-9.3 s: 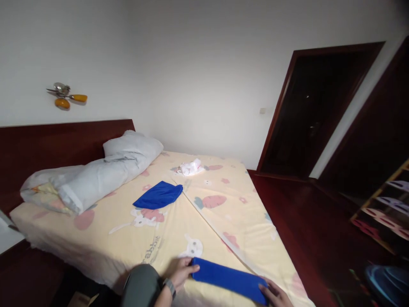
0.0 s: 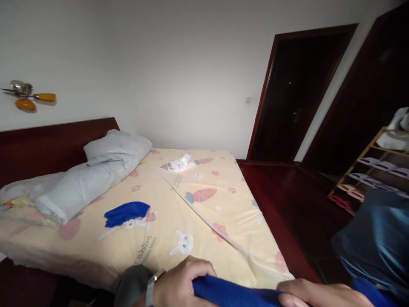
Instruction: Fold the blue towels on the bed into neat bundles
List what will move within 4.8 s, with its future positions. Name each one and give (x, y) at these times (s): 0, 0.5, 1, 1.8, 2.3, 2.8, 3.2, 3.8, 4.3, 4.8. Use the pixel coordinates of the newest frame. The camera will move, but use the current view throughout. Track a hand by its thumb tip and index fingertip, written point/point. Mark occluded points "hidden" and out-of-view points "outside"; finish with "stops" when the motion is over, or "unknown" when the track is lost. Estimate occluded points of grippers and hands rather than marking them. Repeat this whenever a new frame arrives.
long blue towel: (240, 295) (221, 244) (210, 212) (208, 211) (208, 230) (209, 227) (209, 227) (208, 225) (209, 230) (209, 232)

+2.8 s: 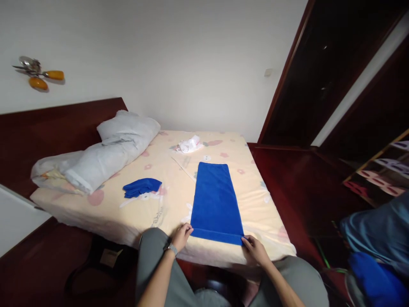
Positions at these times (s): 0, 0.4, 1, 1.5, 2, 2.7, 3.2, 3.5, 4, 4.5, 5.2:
left hand: (192, 230)/(193, 231) (193, 233)/(192, 234) (191, 230)/(191, 230) (189, 229)/(189, 232) (188, 229)/(187, 230) (194, 245)/(201, 238) (186, 236)/(194, 231) (191, 229)/(192, 223) (190, 226)/(190, 228) (189, 229)/(190, 224) (190, 237)/(198, 232)
right hand: (242, 237)/(241, 240) (242, 234)/(241, 238) (242, 232)/(240, 235) (242, 238)/(241, 242) (242, 238)/(243, 243) (241, 247)/(236, 241) (243, 244)/(237, 238) (242, 232)/(239, 234) unknown

